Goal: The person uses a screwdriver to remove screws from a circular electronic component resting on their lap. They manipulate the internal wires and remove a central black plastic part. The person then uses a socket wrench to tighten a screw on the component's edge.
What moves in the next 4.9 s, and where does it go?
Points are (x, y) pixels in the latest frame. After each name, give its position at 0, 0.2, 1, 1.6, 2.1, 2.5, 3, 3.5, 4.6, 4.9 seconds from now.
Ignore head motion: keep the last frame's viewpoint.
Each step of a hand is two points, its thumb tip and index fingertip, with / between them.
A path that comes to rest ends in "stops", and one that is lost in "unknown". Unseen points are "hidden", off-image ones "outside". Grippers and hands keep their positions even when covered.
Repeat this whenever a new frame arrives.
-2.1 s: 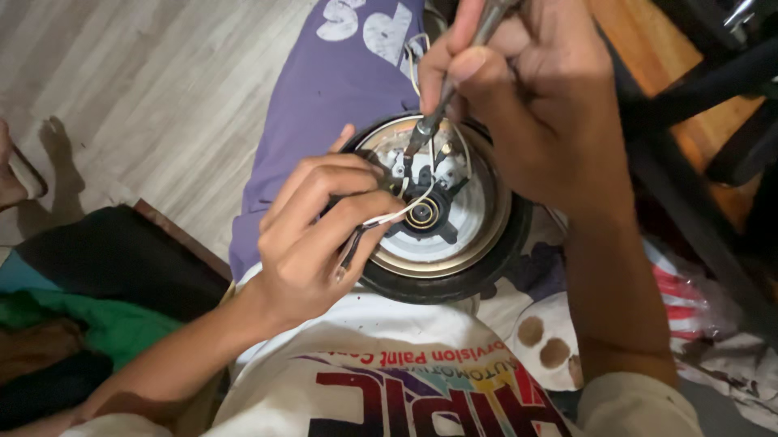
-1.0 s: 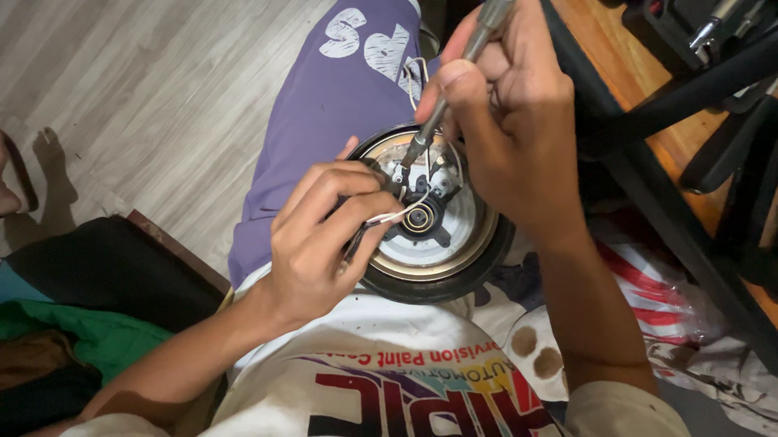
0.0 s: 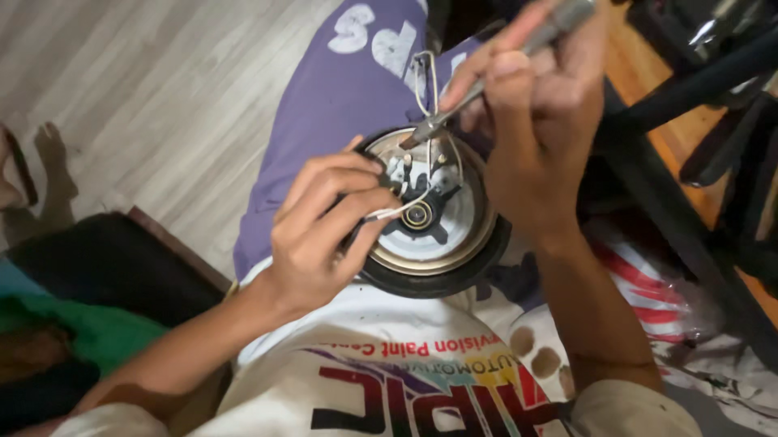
metal screwdriver: (489, 83) (489, 87) (495, 108) (494, 111) (500, 108) (498, 109) (488, 104) (483, 94) (461, 83) (444, 80)
right hand: (507, 52)/(512, 53) (501, 62)/(511, 69) (508, 97)/(519, 94) (509, 92)/(523, 94) (514, 94)/(528, 96) (509, 96)/(525, 96) (504, 81)/(512, 86) (497, 66)/(506, 70) (478, 42)/(475, 50) (441, 54)/(440, 45)

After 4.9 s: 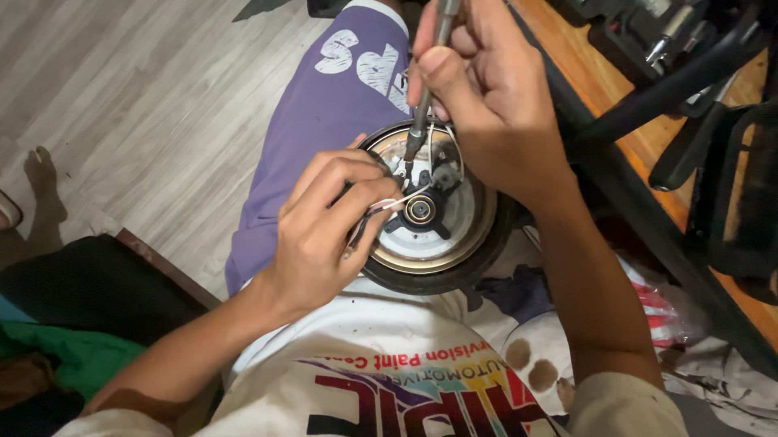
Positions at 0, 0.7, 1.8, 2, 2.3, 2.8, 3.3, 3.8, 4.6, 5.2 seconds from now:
metal screwdriver: (430, 78) (425, 90) (441, 87) (433, 93) (433, 93) (454, 78) (436, 128) (421, 129) (418, 129) (433, 144)
round black appliance with white wires: (425, 206) (416, 214) (424, 211) (421, 213) (425, 214) (431, 208) (420, 214) (415, 218) (418, 214) (426, 212)
left hand: (393, 208)/(392, 188) (387, 210)/(386, 191) (406, 212)/(400, 197) (401, 211)/(398, 197) (380, 213)/(403, 202) (399, 212)/(402, 198) (405, 228)/(401, 213) (410, 224)/(402, 208) (400, 214)/(406, 204) (416, 215)/(411, 202)
right hand: (426, 53)/(426, 45) (417, 67)/(422, 71) (437, 68)/(443, 72) (431, 76)/(435, 80) (429, 79)/(436, 85) (455, 75)/(443, 43) (501, 7)/(470, 29) (440, 86)/(416, 112) (464, 6)/(447, 51) (502, 28)/(476, 63)

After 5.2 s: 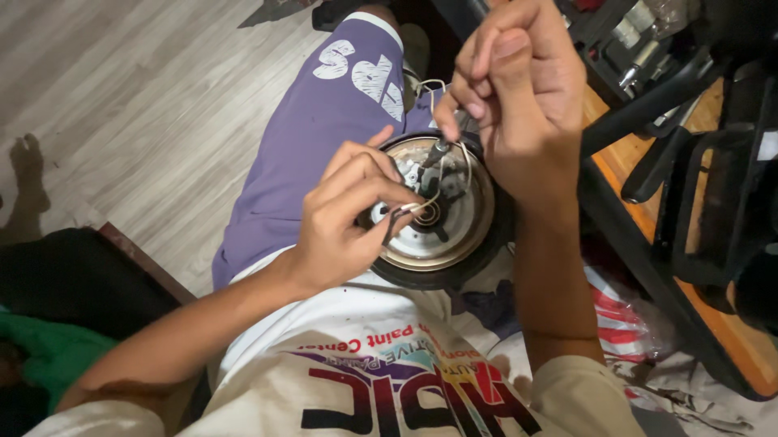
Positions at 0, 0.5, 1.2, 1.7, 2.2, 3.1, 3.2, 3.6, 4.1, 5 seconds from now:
metal screwdriver: (445, 140) (454, 117) (438, 138) (438, 140) (467, 136) (569, 183) (772, 237) (514, 179) (499, 199) (505, 196)
round black appliance with white wires: (429, 209) (430, 208) (431, 211) (433, 213) (447, 214) (438, 209) (435, 207) (426, 206) (409, 215) (417, 219)
left hand: (419, 212)/(416, 198) (421, 212)/(419, 196) (420, 209)/(414, 201) (419, 211)/(417, 205) (431, 231)/(430, 229) (433, 236)/(419, 230) (431, 226)/(417, 224) (404, 188)/(423, 161) (403, 187)/(429, 171) (414, 180)/(430, 167)
right hand: (517, 35)/(488, 67) (515, 32)/(485, 65) (483, 24)/(469, 68) (470, 25)/(458, 65) (535, 35)/(526, 54) (767, 188)/(692, 174) (711, 195)/(676, 166) (485, 179)/(480, 150) (470, 201)/(472, 168) (475, 203)/(476, 174)

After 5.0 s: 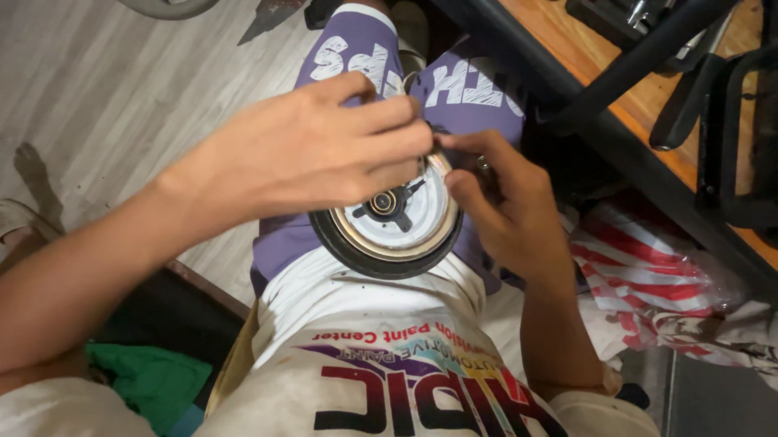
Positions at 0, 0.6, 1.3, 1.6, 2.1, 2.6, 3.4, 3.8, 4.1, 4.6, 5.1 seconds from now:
metal screwdriver: (483, 164) (485, 165) (500, 168) (506, 166) (500, 167) (504, 156) (496, 170) (491, 178) (519, 172) (557, 89) (531, 93)
round black appliance with white wires: (389, 200) (392, 202) (397, 204) (401, 201) (397, 201) (398, 191) (395, 204) (395, 212) (408, 216) (415, 199) (420, 206)
left hand: (375, 160)/(389, 144) (369, 216)/(377, 199) (353, 249)/(374, 224) (347, 260)/(358, 237) (363, 232)/(353, 201) (331, 277)/(333, 231) (383, 196)/(394, 138) (366, 225)/(365, 212) (380, 230)/(372, 229) (386, 211)/(376, 211) (398, 226)/(382, 229)
right hand: (452, 175)/(449, 145) (452, 175)/(446, 145) (475, 168)/(468, 146) (481, 165)/(474, 146) (472, 169)/(465, 147) (478, 159)/(470, 138) (462, 175)/(460, 152) (461, 185)/(456, 159) (475, 180)/(489, 154) (652, 81)/(565, 111) (617, 67)/(546, 105)

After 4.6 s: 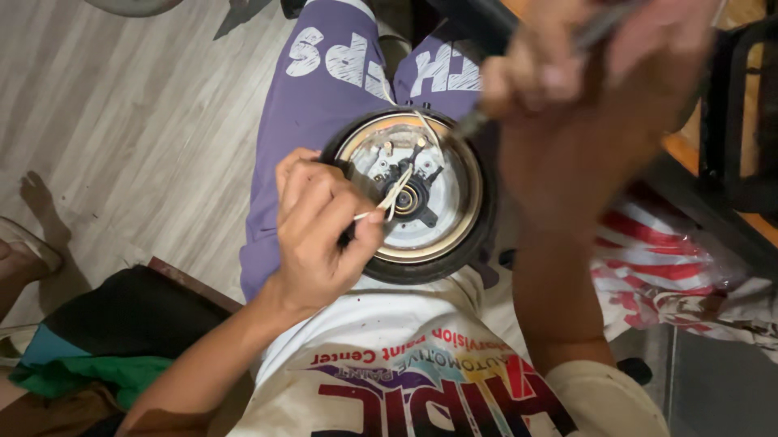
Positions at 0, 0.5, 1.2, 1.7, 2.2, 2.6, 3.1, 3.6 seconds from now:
metal screwdriver: (559, 58) (524, 73) (518, 87) (514, 93) (505, 84) (495, 123) (494, 121) (491, 116)
round black appliance with white wires: (408, 194) (415, 201) (418, 201) stops
left hand: (379, 211)/(368, 212) (393, 225)/(376, 230) (397, 224)/(378, 229) (396, 231)/(379, 233) (396, 231)/(379, 235) (392, 232)/(376, 235) stops
right hand: (674, 40)/(569, 83) (628, 35)/(544, 84) (621, 62)/(544, 87) (624, 72)/(555, 81) (593, 49)/(536, 91) (661, 82)/(575, 117) (638, 82)/(570, 106) (623, 77)/(555, 105)

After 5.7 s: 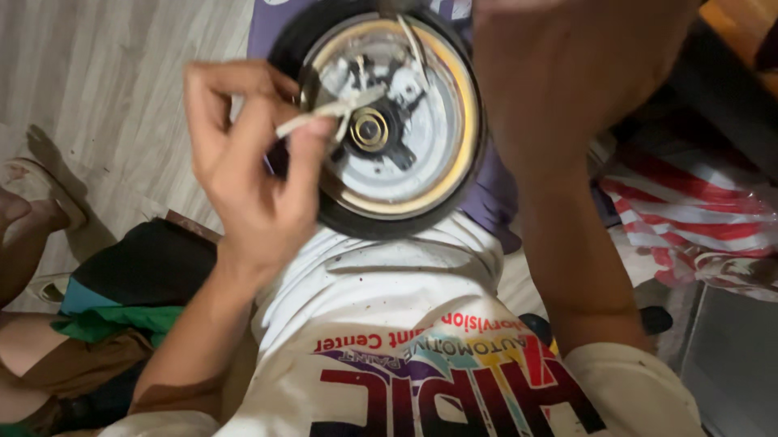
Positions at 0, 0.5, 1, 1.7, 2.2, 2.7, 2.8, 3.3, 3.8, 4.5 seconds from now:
metal screwdriver: hidden hidden hidden (568, 213) (548, 197) (561, 185) (559, 185) (563, 191) (545, 163) (558, 157)
round black appliance with white wires: (379, 121) (353, 91) (355, 104) (436, 171) (451, 168) (447, 169) (445, 169) (447, 170) (457, 174) (474, 173)
left hand: (326, 114)/(296, 132) (274, 57)/(265, 96) (304, 102)/(284, 133) (418, 194)/(374, 215) (426, 197)/(382, 218) (417, 187)/(379, 216) (415, 186)/(375, 217) (415, 190)/(371, 217) (428, 197)/(401, 206) (443, 191)/(411, 208)

